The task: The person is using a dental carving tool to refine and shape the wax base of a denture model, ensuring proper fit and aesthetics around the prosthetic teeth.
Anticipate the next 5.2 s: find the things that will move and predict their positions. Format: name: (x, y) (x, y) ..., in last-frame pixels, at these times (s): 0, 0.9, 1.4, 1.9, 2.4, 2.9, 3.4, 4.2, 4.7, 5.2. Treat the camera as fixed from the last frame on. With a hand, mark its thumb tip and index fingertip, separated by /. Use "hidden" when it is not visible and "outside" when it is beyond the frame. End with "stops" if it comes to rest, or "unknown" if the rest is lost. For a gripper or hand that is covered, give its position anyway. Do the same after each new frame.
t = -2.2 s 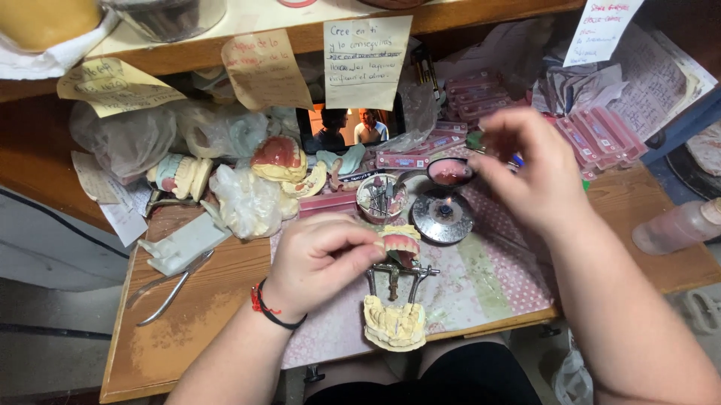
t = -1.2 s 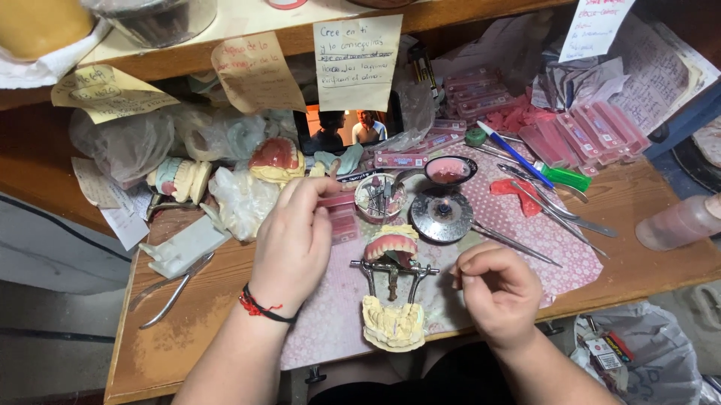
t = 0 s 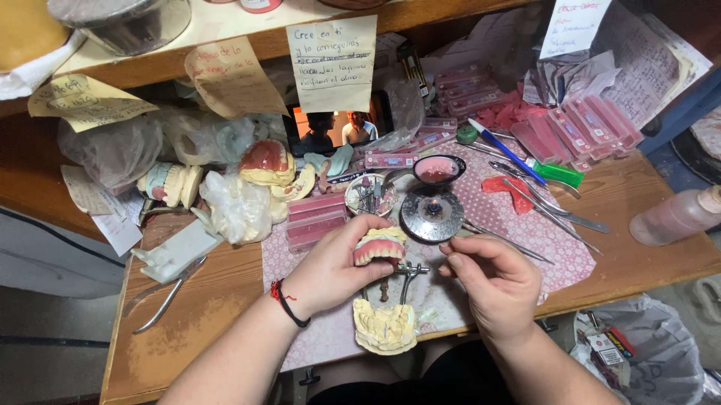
left hand: (391, 268)/(386, 230) (401, 283)/(384, 236) (401, 297)/(390, 250) (401, 305)/(394, 251) (403, 298)/(394, 250) (402, 293)/(394, 251) (401, 292)/(397, 251) (398, 279)/(400, 244) stops
right hand: (451, 258)/(456, 245) (427, 315)/(416, 304) (409, 317)/(414, 320) (406, 319)/(426, 313) (411, 314)/(419, 306) (410, 311)/(419, 305) (412, 312)/(421, 304) (418, 307)/(426, 299) stops

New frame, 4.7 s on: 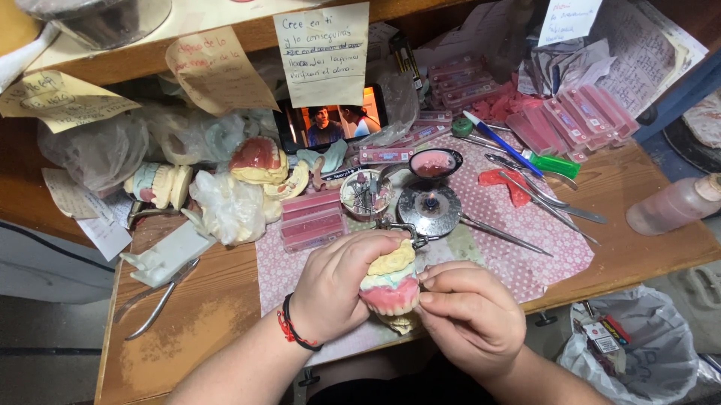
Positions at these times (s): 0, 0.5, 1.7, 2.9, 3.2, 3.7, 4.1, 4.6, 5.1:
dental articulator with plaster casts and pink wax denture: (391, 283) (392, 284) (393, 283) (389, 281) (388, 279) (385, 276) (394, 277) (399, 295) (401, 306)
left hand: (397, 277)/(399, 244) (399, 280)/(400, 245) (397, 274)/(395, 243) (381, 269)/(393, 237) (392, 270)/(387, 231) (383, 246)/(370, 201) (397, 258)/(390, 212) (393, 274)/(403, 240) (395, 276)/(410, 252)
right hand: (416, 305)/(425, 300) (417, 306)/(425, 299) (421, 304)/(424, 292) (415, 299)/(429, 280) (420, 297)/(432, 268) (409, 359)/(431, 244) (419, 344)/(431, 234) (418, 347)/(430, 247) (415, 331)/(426, 265)

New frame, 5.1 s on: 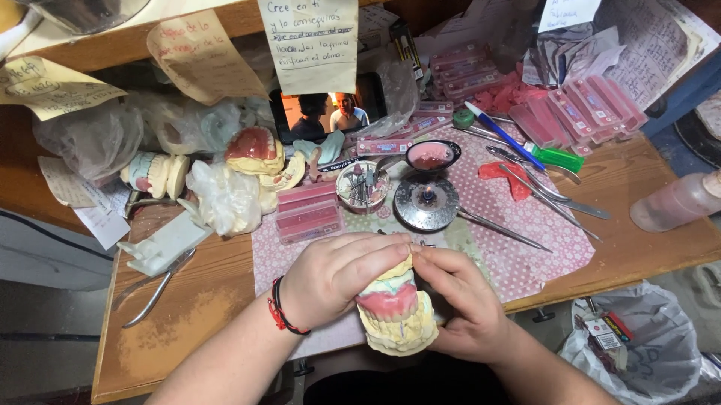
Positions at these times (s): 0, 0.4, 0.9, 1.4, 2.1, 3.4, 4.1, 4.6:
dental articulator with plaster casts and pink wax denture: (393, 303) (392, 289) (391, 288) (391, 289) (387, 285) (391, 293) (391, 292) (387, 287)
left hand: (387, 272)/(403, 248) (388, 268)/(396, 237) (383, 265)/(397, 238) (383, 265)/(395, 238) (386, 268)/(392, 237) (386, 272)/(400, 241) (389, 274)/(401, 240) (386, 267)/(397, 233)
right hand: (407, 328)/(419, 261) (410, 317)/(424, 277) (413, 317)/(413, 279) (413, 316)/(412, 281) (415, 319)/(422, 297) (411, 302)/(421, 297) (409, 303)/(423, 293) (413, 299)/(414, 278)

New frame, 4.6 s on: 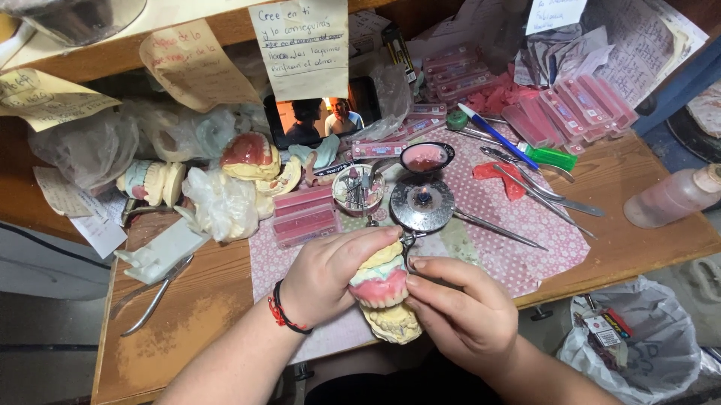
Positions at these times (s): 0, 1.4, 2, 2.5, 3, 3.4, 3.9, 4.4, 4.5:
left hand: (383, 269)/(393, 235) (380, 263)/(397, 235) (382, 274)/(399, 248) (377, 266)/(397, 241) (377, 259)/(394, 235) (378, 249)/(393, 221) (385, 257)/(398, 231) (380, 266)/(384, 239) (379, 273)/(385, 242)
right hand: (410, 301)/(410, 280) (401, 355)/(413, 250) (395, 362)/(419, 267) (402, 350)/(421, 266) (410, 348)/(430, 261) (404, 343)/(439, 258) (396, 347)/(440, 268) (375, 370)/(437, 285) (375, 373)/(422, 293)

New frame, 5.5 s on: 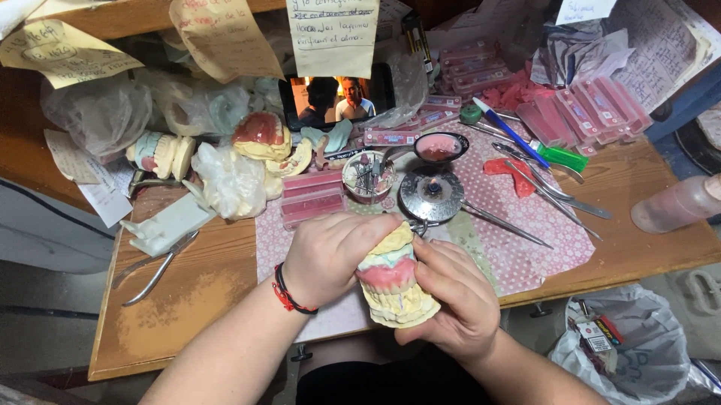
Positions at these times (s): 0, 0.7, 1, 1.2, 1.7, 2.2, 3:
dental articulator with plaster casts and pink wax denture: (393, 277) (394, 288) (386, 295) (380, 297) (374, 301) (375, 298) (381, 288)
left hand: (384, 243)/(394, 220) (388, 253)/(397, 230) (383, 262)/(381, 236) (380, 258)/(367, 232) (372, 253)/(375, 233) (369, 254)/(378, 233) (375, 255)/(391, 224)
right hand: (401, 340)/(418, 269) (389, 360)/(461, 258) (372, 365)/(455, 272) (364, 368)/(455, 282) (353, 368)/(448, 293) (359, 362)/(449, 287) (372, 357)/(451, 263)

